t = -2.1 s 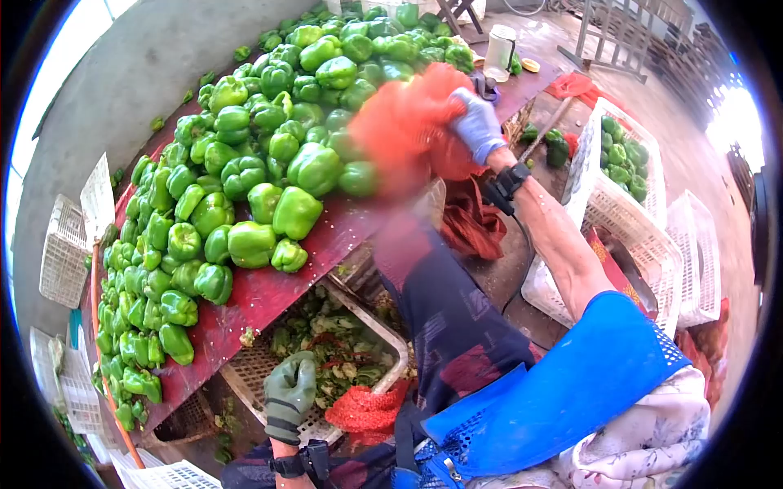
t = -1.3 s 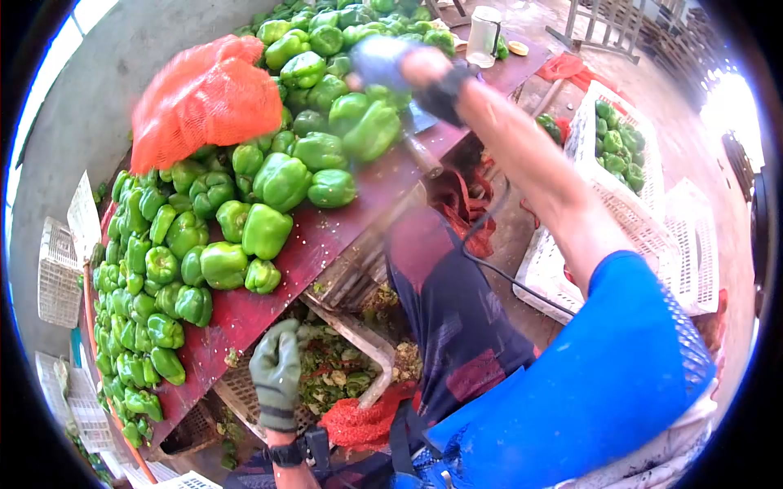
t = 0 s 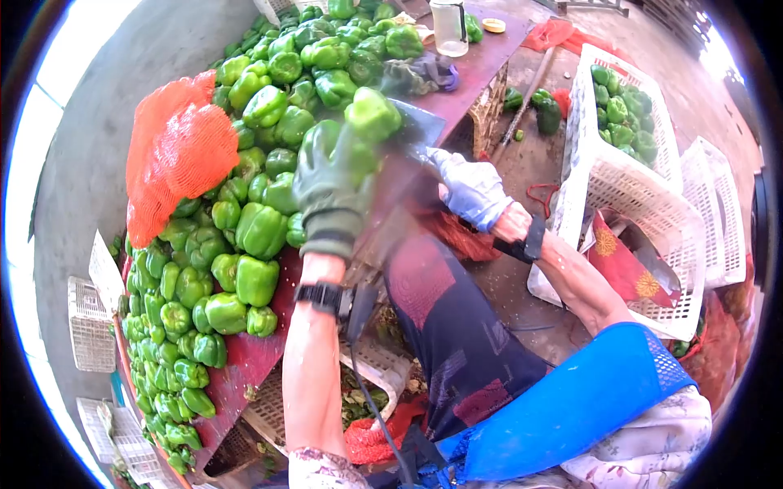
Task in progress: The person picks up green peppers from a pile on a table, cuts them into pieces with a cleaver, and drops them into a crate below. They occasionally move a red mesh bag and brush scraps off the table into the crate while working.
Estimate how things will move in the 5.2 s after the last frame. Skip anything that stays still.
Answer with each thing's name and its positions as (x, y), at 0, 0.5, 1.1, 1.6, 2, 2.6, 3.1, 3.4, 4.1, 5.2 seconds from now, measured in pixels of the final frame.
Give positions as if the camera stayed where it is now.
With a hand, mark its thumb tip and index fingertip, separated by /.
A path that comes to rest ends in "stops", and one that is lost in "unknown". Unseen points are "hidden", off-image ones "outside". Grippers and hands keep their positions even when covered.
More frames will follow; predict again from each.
cleaver: (416, 128) (427, 140) (442, 36) (181, 368) (195, 432) (202, 432) (212, 415) (213, 417) (183, 420) (196, 445)
green bell pepper: (373, 115) (388, 123) (215, 265) (220, 405) (221, 393) (221, 394) (223, 407) (220, 409) (220, 410) (220, 417)
left hand: (364, 173)/(347, 123) (401, 139)/(388, 102) (243, 275)/(190, 273) (231, 411)/(197, 400) (233, 399)/(201, 397) (233, 405)/(205, 405) (236, 413)/(216, 414) (217, 413)/(205, 411) (208, 420)/(205, 410) (213, 425)/(206, 423)
right hand: (443, 173)/(431, 150) (455, 195)/(445, 163) (510, 108)/(484, 92) (236, 376)/(214, 335) (250, 429)/(215, 406) (252, 423)/(224, 415) (233, 406)/(219, 382) (238, 410)/(221, 390) (222, 410)/(195, 390) (239, 430)/(212, 425)

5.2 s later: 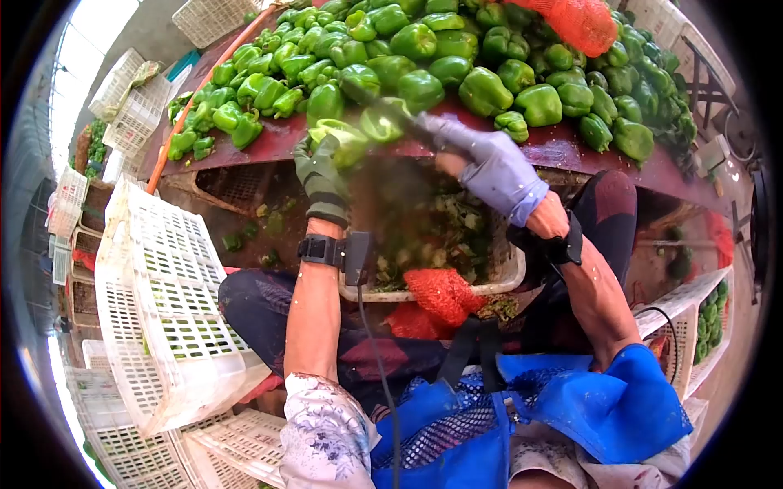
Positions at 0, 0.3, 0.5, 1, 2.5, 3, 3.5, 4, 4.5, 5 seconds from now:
cleaver: (385, 110) (437, 68) (442, 74) (397, 129) (347, 108) (365, 34) (352, 75) (449, 62) (463, 70) (466, 78)
green bell pepper: (338, 139) (283, 129) (291, 129) hidden (283, 120) stops
green bell pepper half: (384, 119) (384, 119) (384, 119) (384, 119) (384, 119) (384, 119) (392, 123) (400, 127) (426, 124) (421, 133)
green bell pepper: (324, 104) (324, 104) (324, 104) (324, 104) (334, 116) (332, 112) (333, 109) (331, 109) (322, 129) (322, 129)
left hand: (327, 136)/(315, 128) (275, 125)/(263, 127) (276, 125)/(274, 124) (291, 90)/(279, 82) (342, 121)/(321, 107) (337, 123)/(316, 108) (395, 147)/(335, 104) (412, 140)/(344, 108) (413, 99)/(409, 78) (430, 98)/(413, 94)
right hand: (443, 158)/(426, 122) (481, 133)/(478, 95) (494, 136)/(485, 95) (446, 182)/(436, 138) (375, 155)/(365, 124) (390, 80)/(383, 45) (376, 117)/(371, 91) (481, 116)/(476, 76) (491, 127)/(491, 86) (492, 138)/(492, 100)

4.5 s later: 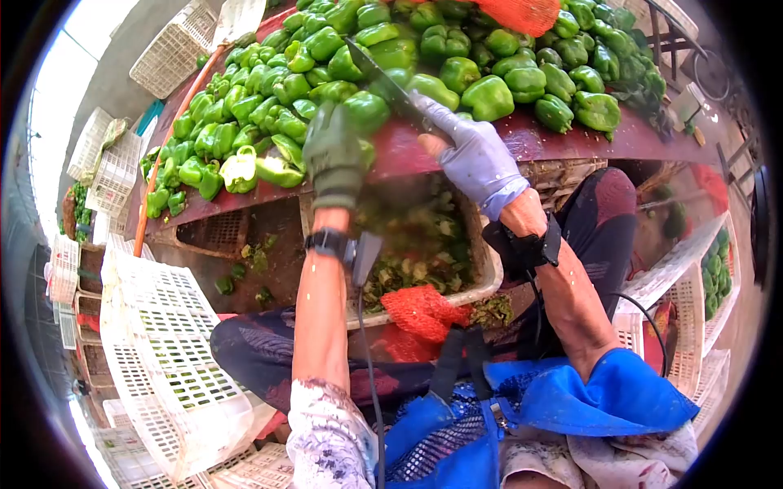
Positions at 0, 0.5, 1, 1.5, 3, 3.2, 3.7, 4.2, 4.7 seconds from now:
cleaver: (388, 88) (394, 95) (387, 122) (371, 143) (350, 80) (342, 76) (331, 89) (357, 140) (354, 138)
green bell pepper: (365, 112) (365, 112) (365, 112) (347, 132) hidden hidden hidden hidden hidden
green bell pepper: hidden hidden hidden hidden (343, 104) (340, 107) (331, 106) (354, 118) (333, 145)
left hand: (351, 126)/(343, 106) (372, 120)/(355, 119) (385, 163)/(337, 136) (367, 150)/(321, 114) (341, 116)/(329, 87) (329, 131)/(319, 115) (326, 104)/(325, 107) (337, 118)/(337, 110) (323, 132)/(318, 119)
right hand: (429, 141)/(421, 98) (433, 151)/(426, 112) (430, 165)/(418, 141) (404, 184)/(389, 142) (399, 122)/(384, 90) (387, 123)/(376, 82) (357, 119)/(350, 109) (400, 174)/(383, 139) (397, 175)/(383, 140)

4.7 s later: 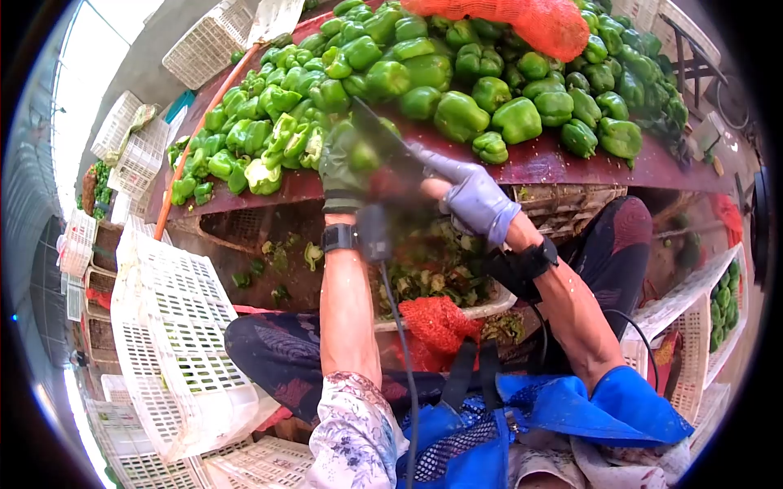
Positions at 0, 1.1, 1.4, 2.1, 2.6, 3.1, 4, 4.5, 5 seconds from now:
cleaver: (389, 149) (462, 72) (443, 85) (389, 103) (366, 95) (398, 98) (338, 101) (353, 115) (358, 115)
green bell pepper: hidden (391, 82) (386, 99) (381, 105) (352, 117) hidden hidden hidden hidden
left hand: (358, 139)/(353, 127) (397, 79)/(384, 60) (382, 110)/(372, 96) (387, 126)/(381, 118) (365, 111)/(362, 101) (298, 90)/(292, 87) (260, 189)/(248, 183) (250, 144)/(237, 128) (223, 136)/(211, 129)
right hand: (427, 188)/(416, 153) (483, 121)/(489, 93) (467, 140)/(468, 106) (405, 133)/(401, 116) (405, 148)/(400, 109) (427, 146)/(426, 110) (356, 120)/(353, 103) (387, 143)/(378, 115) (390, 143)/(381, 115)

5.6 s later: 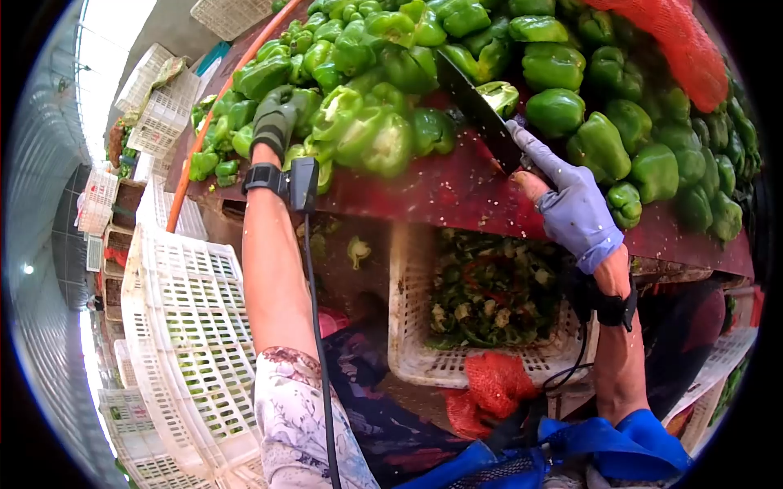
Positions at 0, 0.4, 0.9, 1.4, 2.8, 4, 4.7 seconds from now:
cleaver: (480, 112) (484, 114) (574, 151) (559, 159) (547, 158) (462, 22) (367, 218)
green bell pepper: (301, 108) (272, 89) (484, 137) (497, 144) (468, 140) hidden hidden
left hand: (300, 95)/(289, 88) (266, 83)/(259, 82) (485, 134)/(457, 120) (493, 153)/(471, 132) (445, 178)/(436, 174) (320, 54)/(306, 41) (260, 142)/(246, 145)
right hand: (525, 177)/(519, 131) (528, 177)/(523, 130) (599, 231)/(590, 185) (586, 239)/(587, 185) (577, 235)/(562, 203) (506, 122)/(503, 55) (423, 291)/(405, 239)

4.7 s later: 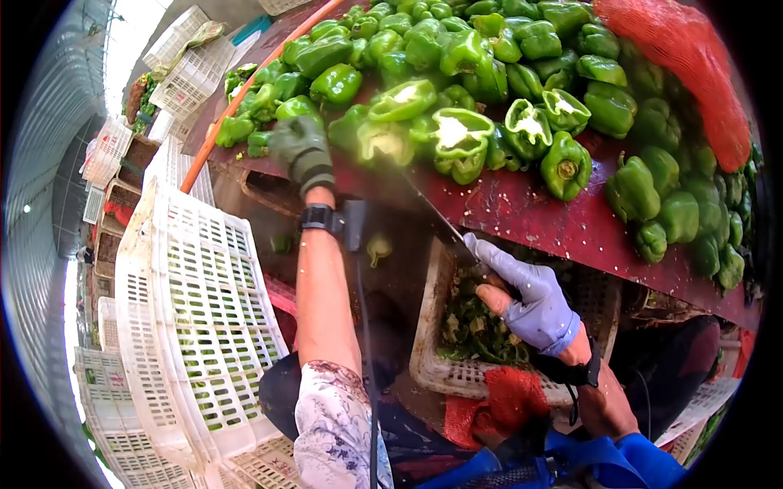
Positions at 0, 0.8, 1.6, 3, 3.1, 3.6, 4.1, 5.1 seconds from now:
cleaver: (438, 214) (597, 137) (625, 219) (543, 218) (539, 208) (541, 209) (645, 246) (635, 316)
green bell pepper: (297, 114) (493, 187) (551, 185) (555, 106) stops
green bell pepper: (335, 86) (335, 86) (335, 86) (339, 84) (342, 83) (308, 97) (591, 196) (562, 202)
left hand: (311, 116)/(293, 116) (492, 186)/(468, 153) (518, 170)/(517, 169) (326, 86)/(313, 80) (345, 82)/(327, 67) (317, 98)/(289, 77) (600, 234)/(566, 166) (547, 207)/(544, 192)
right hand: (482, 296)/(475, 242) (621, 251)/(632, 187) (642, 292)/(649, 246) (584, 301)/(586, 256) (579, 299)/(580, 247) (581, 296)/(581, 244) (643, 315)/(650, 263) (634, 370)/(650, 329)

